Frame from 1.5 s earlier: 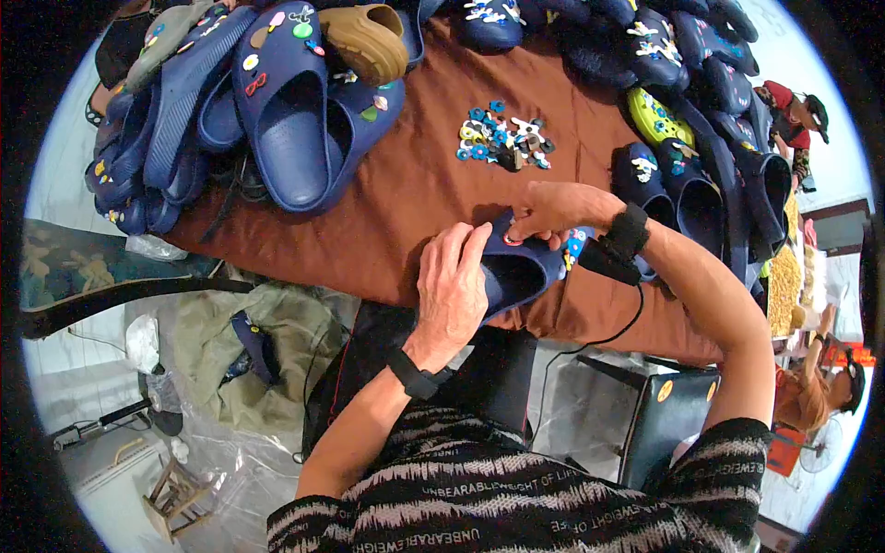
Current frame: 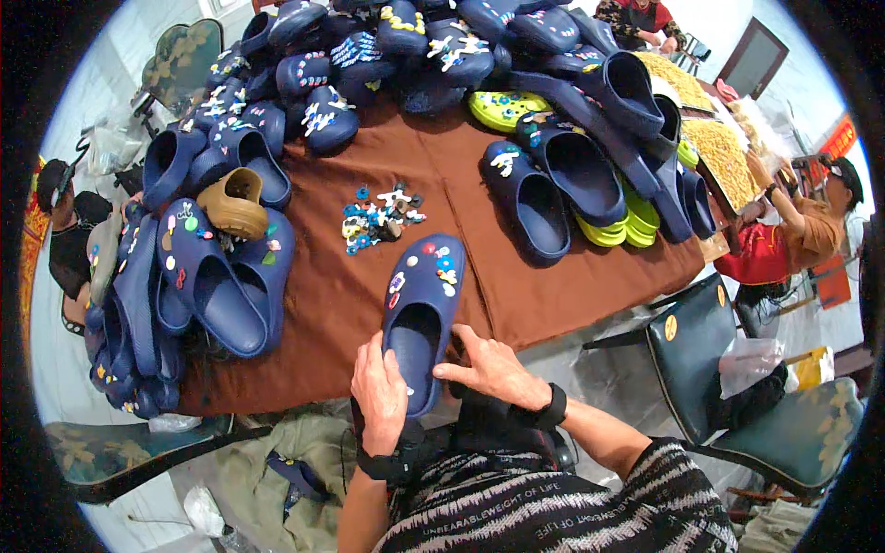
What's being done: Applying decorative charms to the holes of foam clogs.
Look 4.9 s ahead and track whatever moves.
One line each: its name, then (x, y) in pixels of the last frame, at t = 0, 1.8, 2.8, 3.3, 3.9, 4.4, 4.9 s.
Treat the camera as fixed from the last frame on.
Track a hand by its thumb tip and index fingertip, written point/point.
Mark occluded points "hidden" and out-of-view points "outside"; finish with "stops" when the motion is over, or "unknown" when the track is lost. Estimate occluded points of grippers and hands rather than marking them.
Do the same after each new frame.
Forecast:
navy clog with charms: (422, 318) (652, 100) (645, 95) stops
tan foam clog: (234, 205) (234, 205) (234, 205) (219, 187) (345, 328) (347, 331) (359, 323)
blue and yellow figure charm: hidden hidden hidden hidden (307, 286) (297, 300) (308, 305)
pink and white charm: hidden hidden hidden hidden (328, 297) (315, 310) (328, 317)
left hand: (388, 352)/(379, 332) (411, 331)/(411, 321) (279, 243)/(274, 197) (226, 221)/(223, 180) (367, 423)/(366, 407) (365, 386)/(322, 357) (382, 362)/(334, 315)
right hand: (435, 373)/(460, 331) (668, 108)/(676, 117) (408, 263)/(412, 259) (408, 264)/(410, 260) (408, 260)/(411, 258) (413, 264)/(415, 260) (378, 260)/(388, 277)

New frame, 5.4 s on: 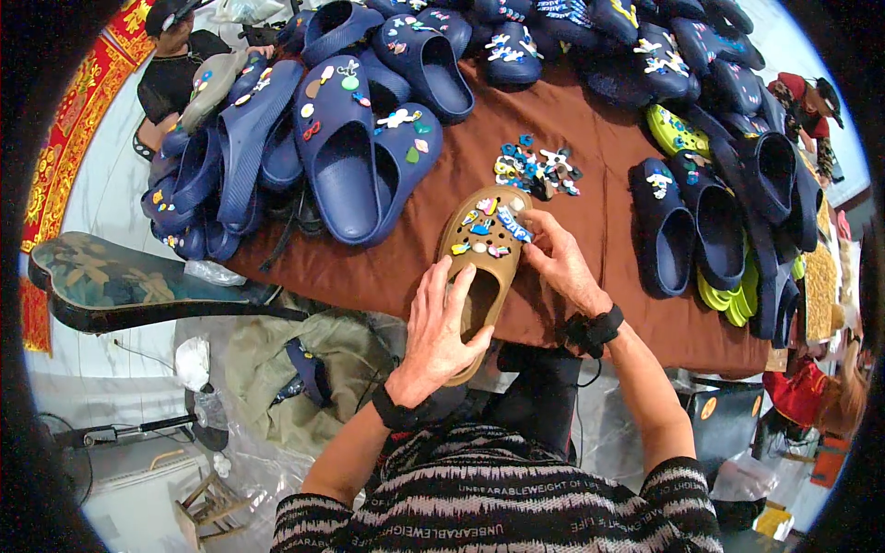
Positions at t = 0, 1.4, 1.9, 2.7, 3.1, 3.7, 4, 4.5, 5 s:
right hand: (524, 245)/(520, 220) (485, 211)/(478, 200) (494, 217)/(495, 207) (477, 233)/(466, 217) (467, 233)/(472, 223) (472, 219)/(474, 212) (483, 188)/(478, 188) (490, 236)/(469, 224) (487, 200)/(495, 202)

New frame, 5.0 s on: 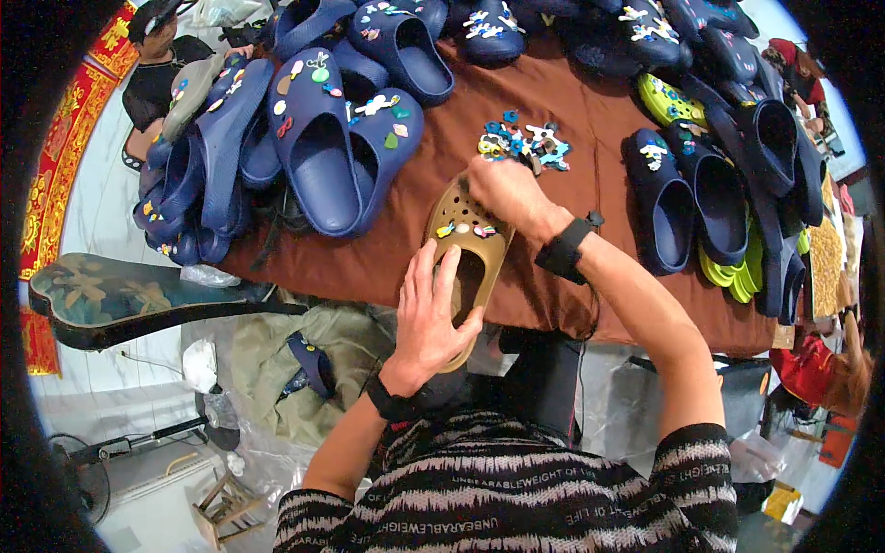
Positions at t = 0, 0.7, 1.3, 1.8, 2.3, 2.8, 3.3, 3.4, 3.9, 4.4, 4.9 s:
blue Alice banner charm: hidden hidden hidden hidden hidden hidden hidden hidden (564, 145) (533, 189) (506, 195)
left hand: (473, 309)/(451, 247) (479, 308)/(454, 246) (478, 306)/(455, 245) (479, 308)/(453, 246) (481, 308)/(456, 247) (480, 308)/(453, 245) (482, 292)/(454, 231) (483, 291)/(457, 234) stops
right hand: (474, 182)/(483, 184) (486, 241)/(476, 227) (483, 207)/(492, 211) (540, 161)/(546, 151) (451, 230)/(456, 224) (449, 228)/(454, 223) (508, 172)/(507, 167) (555, 162)/(548, 149) (568, 145)/(563, 146) (538, 182)/(539, 198) (509, 190)/(513, 207)

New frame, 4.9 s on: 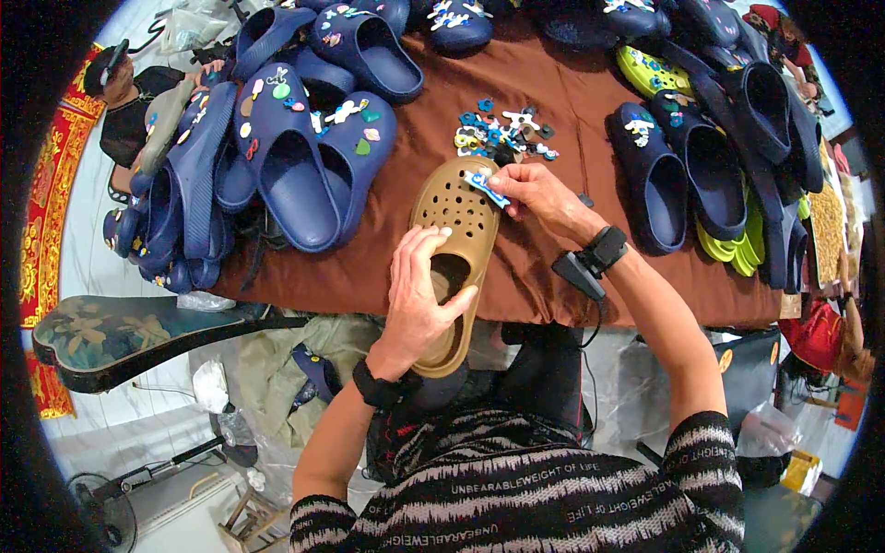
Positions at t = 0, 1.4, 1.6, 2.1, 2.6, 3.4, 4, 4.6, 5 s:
blue Alice banner charm: (485, 188) (466, 190) (463, 188) (467, 187) (469, 186) (466, 184) (461, 179) (453, 166) (447, 188)
right hand: (487, 183)/(494, 199) (467, 189)/(492, 188) (465, 186)/(490, 189) (474, 185)/(491, 190) (465, 187)/(480, 191) (463, 180)/(492, 195) (467, 179)/(482, 172) (460, 160)/(470, 166) (453, 179)/(458, 172)

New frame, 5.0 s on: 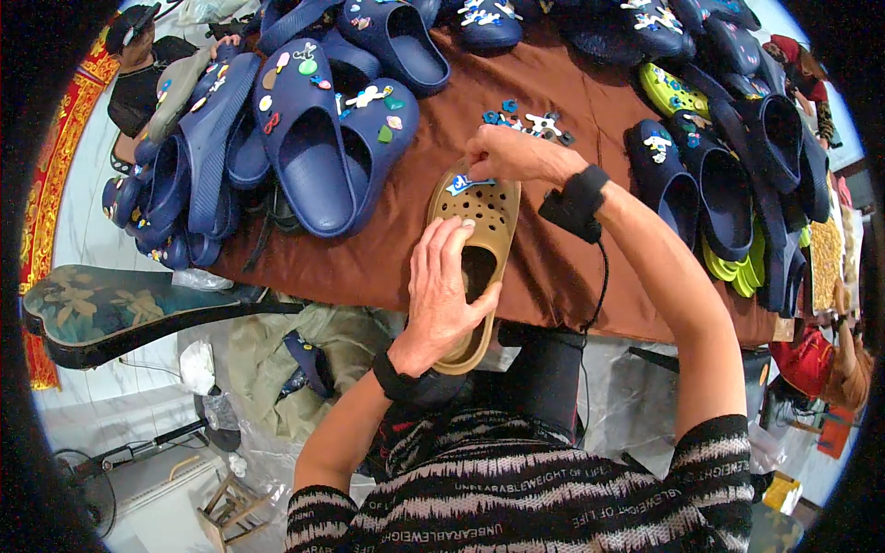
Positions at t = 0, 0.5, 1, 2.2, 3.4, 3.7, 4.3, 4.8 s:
small gray charm: hidden hidden hidden (569, 157) (503, 191) (498, 193) (492, 197) (484, 200)
left hand: (490, 283)/(469, 224) (490, 282)/(468, 223) (489, 283)/(467, 222) (485, 286)/(463, 221) (487, 293)/(449, 232) unknown
right hand: (473, 176)/(478, 169) (475, 175)/(482, 162) (475, 182)/(481, 168) (572, 151)/(573, 147) (504, 192)/(505, 198) (496, 191)/(503, 195) (491, 201)/(504, 200) (481, 205)/(498, 197)

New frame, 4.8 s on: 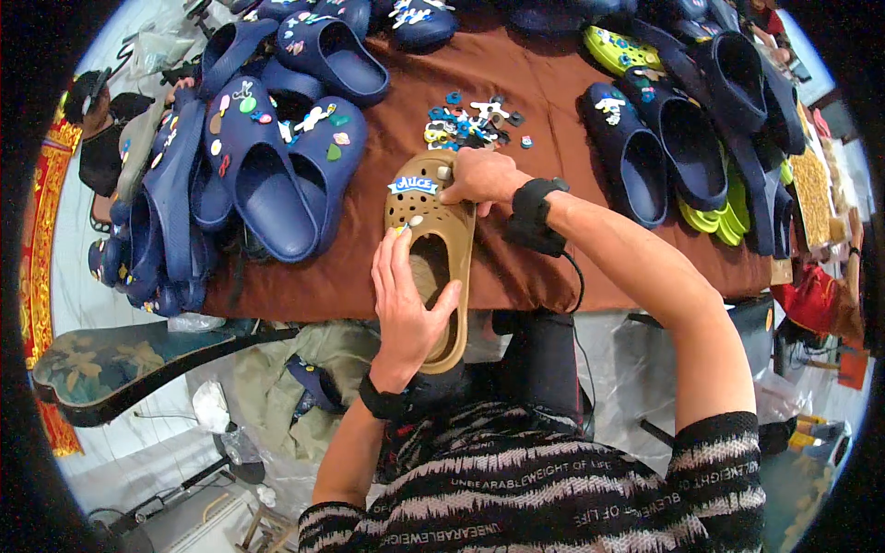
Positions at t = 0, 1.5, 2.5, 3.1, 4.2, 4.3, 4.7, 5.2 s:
small gray charm: (442, 196) hidden (451, 180) (444, 192) (468, 180) (465, 182) (452, 182) (452, 184)
right hand: (440, 201)/(457, 190) (449, 198)/(457, 190) (446, 176)/(460, 184) (444, 198)/(468, 184) (466, 177)/(475, 179) (465, 178)/(474, 179) (454, 184)/(480, 188) (453, 189)/(478, 184)

